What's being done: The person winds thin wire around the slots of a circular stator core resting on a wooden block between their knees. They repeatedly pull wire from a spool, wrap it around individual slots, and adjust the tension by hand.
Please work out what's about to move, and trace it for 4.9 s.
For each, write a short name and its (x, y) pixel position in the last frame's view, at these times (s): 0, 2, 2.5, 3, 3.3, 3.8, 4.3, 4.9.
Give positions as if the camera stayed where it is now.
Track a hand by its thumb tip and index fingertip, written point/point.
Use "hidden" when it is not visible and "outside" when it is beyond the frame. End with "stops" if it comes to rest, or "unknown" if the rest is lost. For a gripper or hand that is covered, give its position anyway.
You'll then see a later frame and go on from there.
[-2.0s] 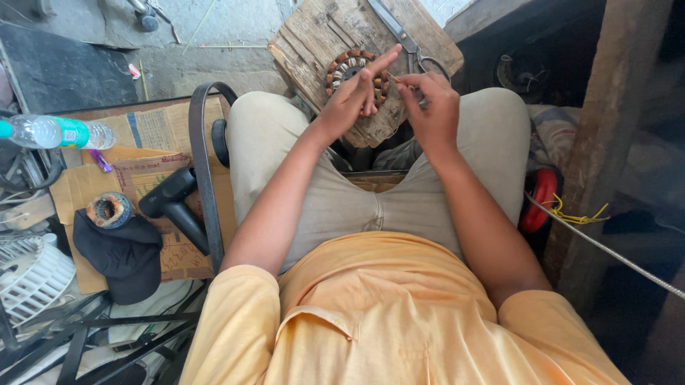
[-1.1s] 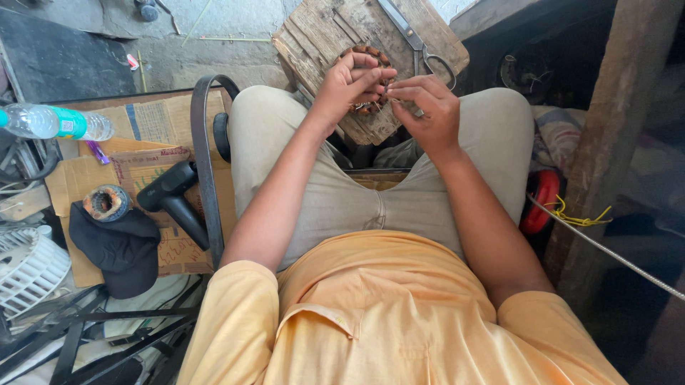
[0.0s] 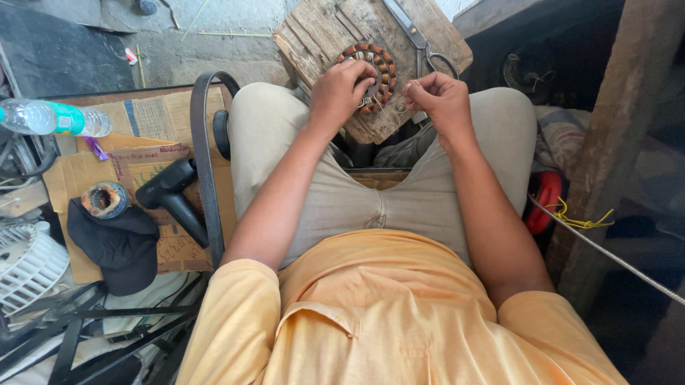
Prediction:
white winding thread: (394, 103) (223, 88) (211, 103) (256, 112) (392, 113) (407, 96) (405, 84) (403, 97)
right hand: (411, 86)/(410, 88) (387, 108)/(387, 101) (383, 104)/(383, 94) (389, 128)/(392, 125) (455, 116)/(457, 125) (401, 113)/(415, 77) (414, 92)/(415, 86) (406, 96)/(411, 85)

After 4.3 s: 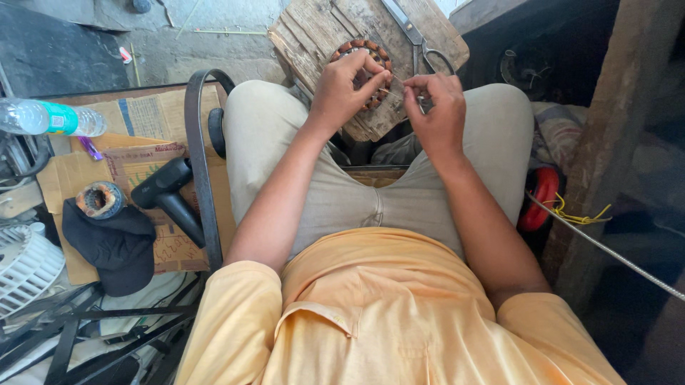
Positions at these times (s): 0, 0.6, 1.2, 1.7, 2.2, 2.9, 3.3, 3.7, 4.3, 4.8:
white winding thread: (399, 82) (397, 96) (402, 100) (400, 102) stops
left hand: (387, 74)/(374, 73) (385, 79)/(378, 79) (373, 92)/(372, 83) (378, 98)/(373, 92) (369, 94)/(368, 89) (372, 103)/(371, 96) (371, 97)/(367, 83) stops
right hand: (409, 90)/(409, 84) (400, 95)/(405, 84) (434, 72)/(437, 66) (481, 55)/(480, 55) (412, 89)/(415, 83) (411, 86)/(409, 80) (405, 88)/(404, 83) (401, 90)/(400, 86) (399, 90)/(397, 86) (399, 86)/(399, 81)

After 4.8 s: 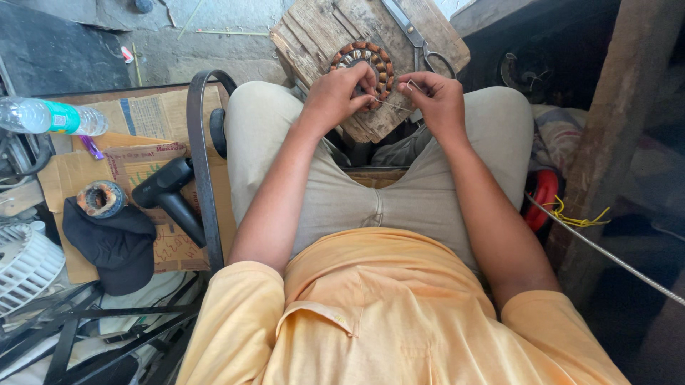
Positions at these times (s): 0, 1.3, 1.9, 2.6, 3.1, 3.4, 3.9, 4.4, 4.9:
white winding thread: (398, 106) (378, 100) (369, 89) (218, 109) (318, 95) (393, 85) (412, 115) (388, 88) (399, 104)
left hand: (373, 97)/(369, 82) (362, 94)/(361, 87) (180, 19)/(179, 10) unknown
right hand: (402, 86)/(402, 81) (385, 103)/(392, 98) (405, 90)/(400, 98) (385, 103)/(386, 97) (349, 139)/(351, 116) (460, 97)/(460, 108) (444, 132)/(465, 105) (384, 93)/(397, 62) (400, 88)/(406, 83)

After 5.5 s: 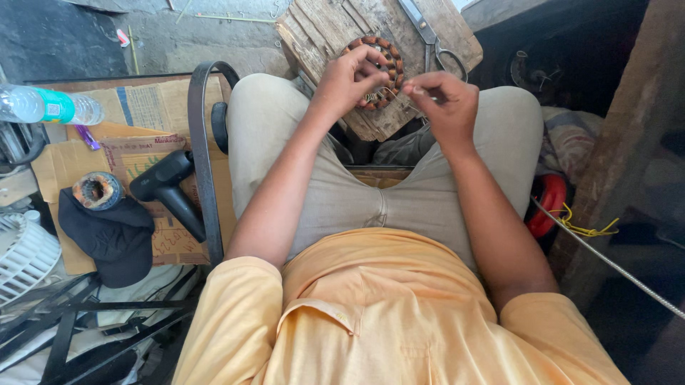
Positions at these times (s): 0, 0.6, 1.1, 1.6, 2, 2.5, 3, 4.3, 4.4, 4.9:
white winding thread: (405, 102) (413, 109) (412, 112) (411, 110) (411, 110) (409, 110) (409, 111) (405, 110) (403, 108) (388, 100)
left hand: (383, 78)/(380, 71) (377, 90)/(377, 87) (379, 93)/(379, 86) (381, 94)/(380, 83) (378, 94)/(380, 82) (378, 95)/(379, 84) (379, 92)/(379, 85) (380, 92)/(379, 80) (382, 91)/(378, 80) (377, 90)/(371, 81)
right hand: (410, 88)/(413, 85) (420, 75)/(421, 75) (416, 80)/(418, 82) (414, 81)/(416, 83) (415, 81)/(416, 84) (419, 79)/(420, 80) (416, 82)/(416, 84) (408, 81)/(409, 80) (407, 82)/(409, 80) (397, 92)/(407, 94)

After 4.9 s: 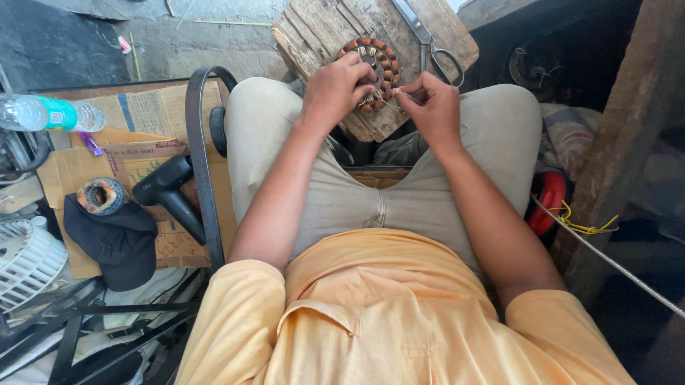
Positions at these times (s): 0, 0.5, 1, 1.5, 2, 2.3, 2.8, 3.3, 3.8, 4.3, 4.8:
white winding thread: (385, 99) (373, 84) (259, 48) (250, 41) (282, 74) (377, 93) stops
left hand: (373, 89)/(367, 81) (323, 26)/(325, 32) outside outside (48, 36)/(27, 8) (357, 83)/(360, 74) (370, 88)/(372, 85) stops
right hand: (394, 91)/(404, 93) (396, 90)/(399, 90) (396, 99)/(391, 83) (383, 97)/(389, 92) (384, 101)/(387, 95) (387, 100)/(391, 92) (380, 98)/(387, 94) stops

